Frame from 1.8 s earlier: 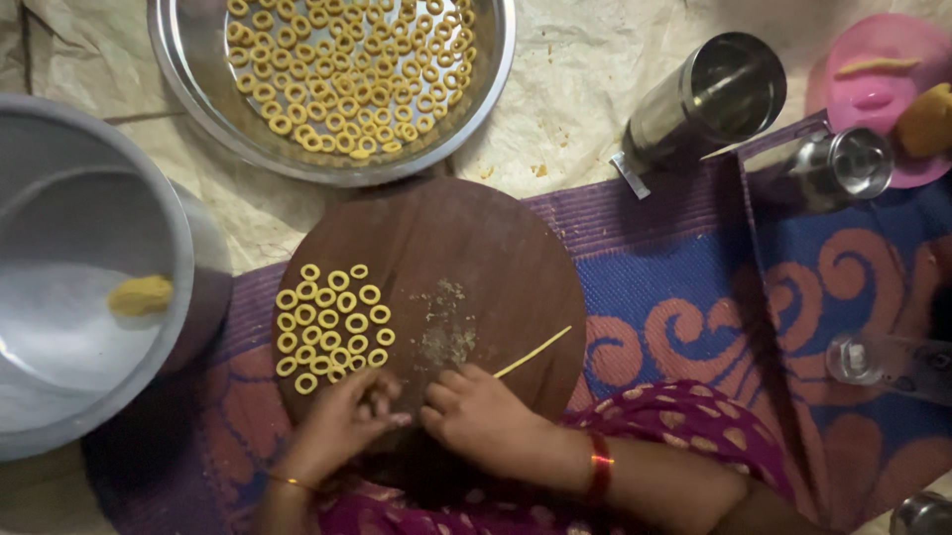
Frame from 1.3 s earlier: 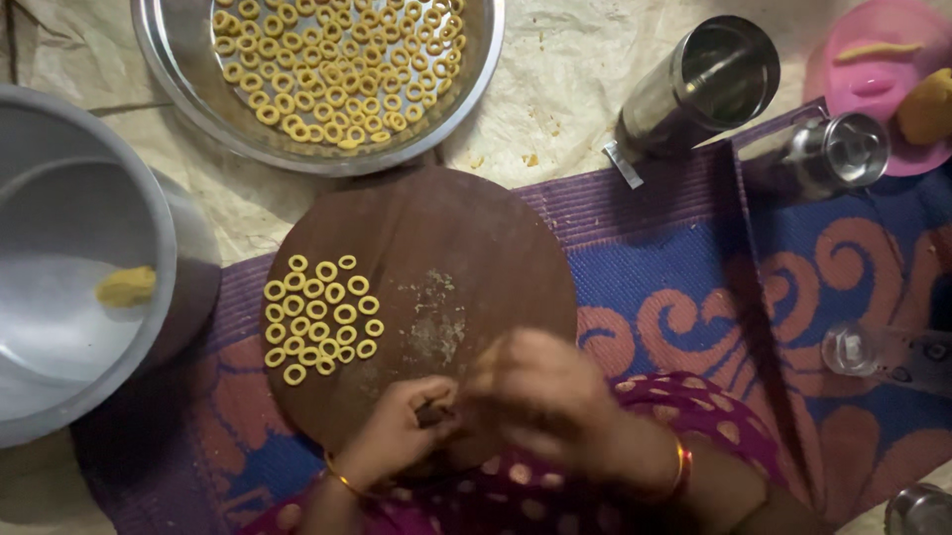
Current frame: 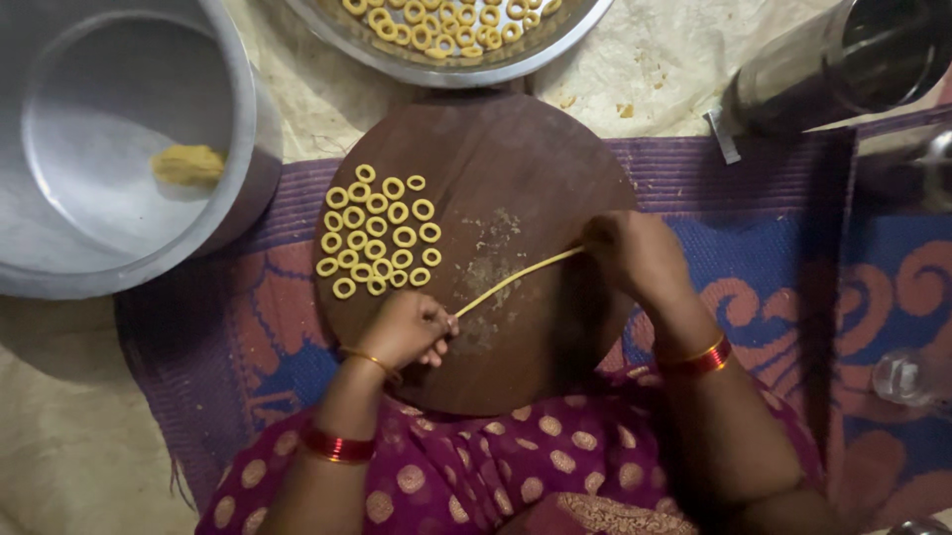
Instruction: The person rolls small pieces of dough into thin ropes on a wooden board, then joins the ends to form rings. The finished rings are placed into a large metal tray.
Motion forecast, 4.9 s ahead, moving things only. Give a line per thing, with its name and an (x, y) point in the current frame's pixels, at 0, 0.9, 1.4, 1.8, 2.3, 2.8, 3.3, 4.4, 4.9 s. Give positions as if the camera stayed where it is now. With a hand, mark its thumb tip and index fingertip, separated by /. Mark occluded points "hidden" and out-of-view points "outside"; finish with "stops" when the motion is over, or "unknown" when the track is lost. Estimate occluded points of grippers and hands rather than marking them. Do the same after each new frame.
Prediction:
thin yellow dough rope: (516, 276) (488, 295) (503, 306) (526, 314) (532, 303) (567, 307) (581, 291) (521, 287) (516, 282)
left hand: (450, 317)/(453, 334) (429, 303)/(412, 339) (395, 287)/(374, 294) (385, 279)/(371, 293) (349, 261)/(343, 286) (398, 262)/(396, 272) (496, 301)/(496, 308) (466, 304)/(464, 303) (462, 299)/(459, 300)
right hand: (587, 239)/(585, 236) (520, 262)/(513, 204) (540, 283)/(539, 221) (573, 279)/(577, 222) (580, 289)/(583, 234) (633, 264)/(637, 209) (722, 237)/(715, 178) (560, 260)/(558, 206) (550, 229)/(553, 174)

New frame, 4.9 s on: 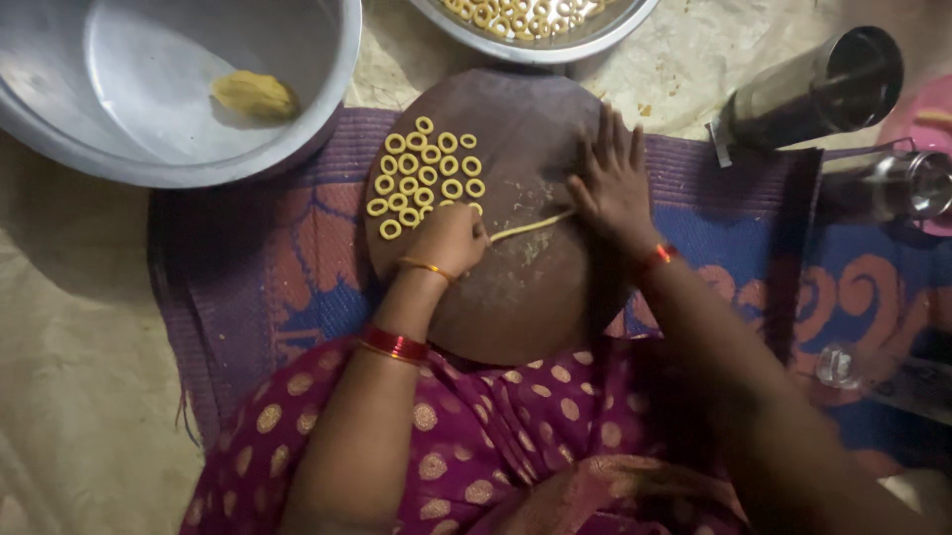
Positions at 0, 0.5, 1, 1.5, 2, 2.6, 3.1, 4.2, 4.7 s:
thin yellow dough rope: (535, 224) (551, 249) (555, 255) (591, 230) (577, 241) (577, 239) (614, 224) (583, 217) (583, 210)
left hand: (484, 233)/(479, 235) (468, 271)/(466, 257) (487, 253)/(487, 259) (500, 271)/(496, 267) (518, 255)/(519, 249) (530, 251)/(531, 247) (528, 236)/(527, 226) (533, 224)/(533, 219) (540, 232)/(537, 224)
right hand: (573, 178)/(582, 125) (642, 202)/(643, 160) (588, 211)/(585, 202) (537, 261)/(535, 233) (548, 254)/(547, 240) (548, 240)/(552, 227) (547, 247)/(553, 231) (590, 220)/(588, 215) (589, 210)/(587, 207)

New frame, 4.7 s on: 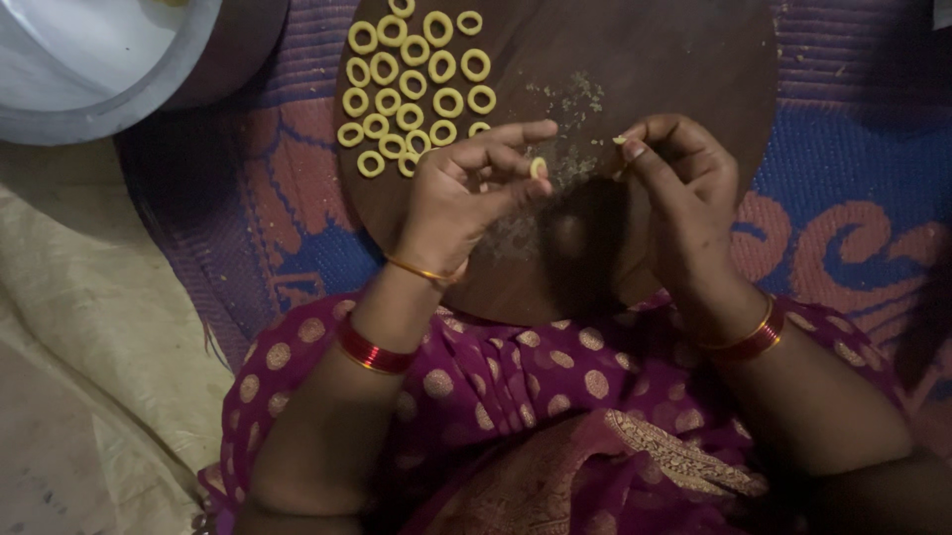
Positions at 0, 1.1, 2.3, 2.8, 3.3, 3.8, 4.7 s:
thin yellow dough rope: (620, 143) (621, 145) (557, 175) (559, 149) (545, 142) (564, 190) (543, 180)
small yellow dough ring: (538, 169) (399, 182) (372, 187) stops
small yellow dough ring: hidden hidden hidden hidden hidden (527, 164) (510, 149)
left hand: (543, 183)/(540, 170) (393, 176)/(388, 186) (513, 176)/(523, 150) (531, 187)/(542, 183) (529, 175)/(537, 177) (517, 177)/(526, 157) (496, 170)/(507, 141)
right hand: (630, 143)/(628, 139) (633, 143)/(629, 139) (571, 184)/(574, 162) (572, 156)/(573, 131) (573, 162)/(557, 122) (559, 200)/(565, 177) (534, 200)/(542, 168)

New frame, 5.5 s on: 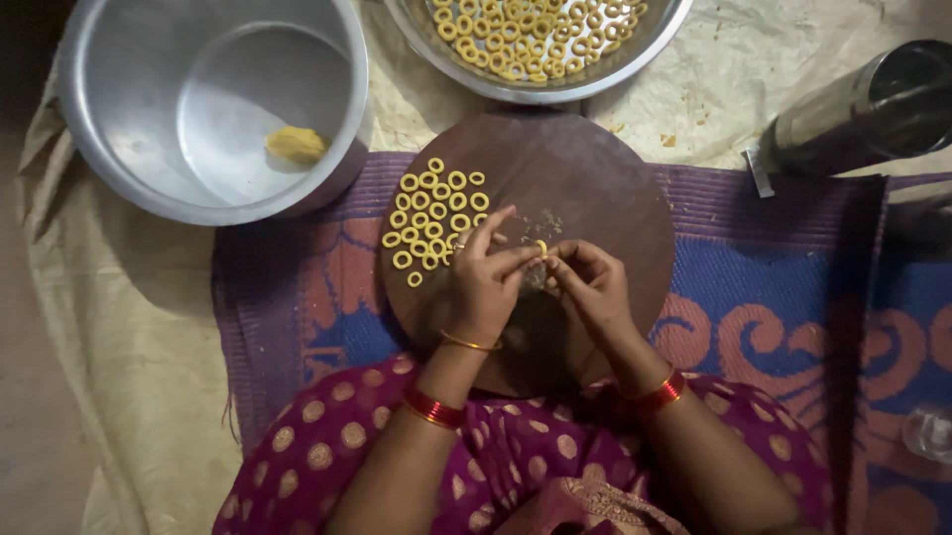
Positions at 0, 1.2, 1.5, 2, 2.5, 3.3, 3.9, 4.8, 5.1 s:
thin yellow dough rope: (552, 265) (591, 277) (593, 276) (593, 279) (590, 275) (546, 255) (559, 254) (536, 266) (535, 268)
small yellow dough ring: (541, 248) (551, 270) (508, 273) (445, 278) hidden hidden (440, 278) stops
left hand: (531, 264)/(536, 248) (556, 279)/(549, 272) (518, 295)/(510, 298) (433, 269)/(431, 269) (463, 272)/(438, 267) (522, 261)/(522, 249) (536, 280)/(540, 274) (522, 256)/(525, 241) (516, 254)/(522, 242)
right hand: (552, 262)/(548, 258) (604, 235)/(596, 236) (607, 235)/(600, 233) (605, 233)/(597, 233) (592, 233)/(584, 239) (560, 271)/(551, 265) (565, 258)/(560, 243) (548, 279)/(539, 258) (545, 280)/(539, 257)

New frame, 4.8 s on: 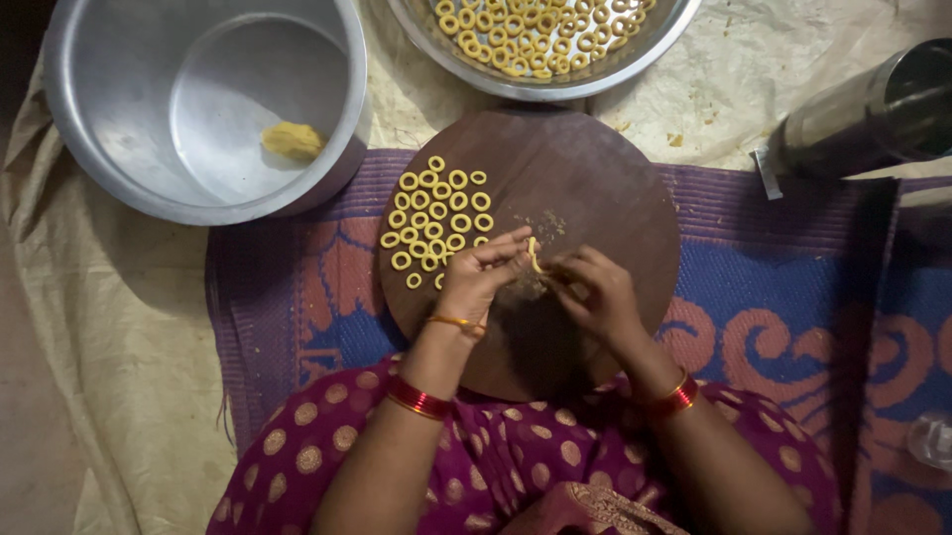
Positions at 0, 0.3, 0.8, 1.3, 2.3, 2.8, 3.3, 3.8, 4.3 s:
thin yellow dough rope: (541, 270) (540, 272) (548, 273) (557, 272) (597, 250) (601, 246) (599, 248) (549, 274) (542, 270)
small yellow dough ring: (533, 245) (533, 247) (537, 254) (546, 261) (537, 257) (439, 248) (432, 298) stops
left hand: (527, 260)/(530, 244) (520, 257)/(527, 245) (529, 262)/(532, 251) (543, 278)/(541, 262) (531, 261)/(531, 255) (440, 250)/(434, 248) (421, 290)/(409, 281) (544, 288)/(537, 255) (526, 274)/(528, 259)
right hand: (553, 284)/(544, 262) (550, 285)/(544, 262) (554, 280)/(550, 266) (558, 274)/(554, 274) (610, 243)/(601, 249) (616, 241)/(607, 244) (612, 243)/(604, 245) (570, 265)/(548, 278) (563, 277)/(556, 270)

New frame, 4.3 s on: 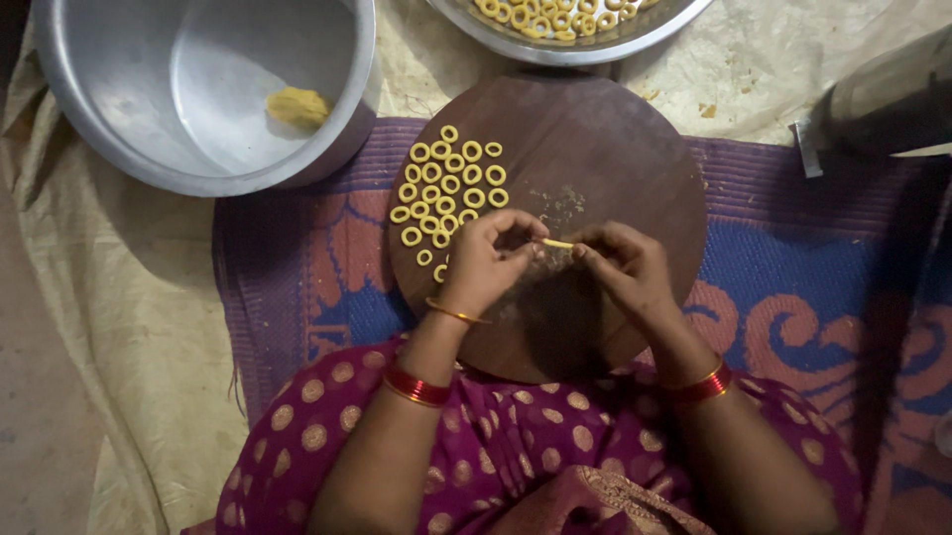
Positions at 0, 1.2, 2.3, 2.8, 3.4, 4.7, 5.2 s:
thin yellow dough rope: (559, 244) (563, 253) (574, 245) (600, 232) (601, 239) (602, 243) (565, 260)
small yellow dough ring: hidden (554, 235) (564, 233) (552, 233) (548, 232) (407, 259) (405, 260)
left hand: (542, 248)/(545, 232) (548, 244)/(552, 241) (553, 246)/(557, 235) (547, 241)/(554, 228) (546, 246)/(550, 229) (401, 245)/(384, 242) (557, 260)/(558, 245)
right hand: (581, 251)/(574, 244) (569, 255)/(572, 236) (570, 252)/(575, 247) (612, 227)/(601, 233) (611, 229)/(602, 232) (610, 229)/(602, 233) (590, 239)/(560, 256)

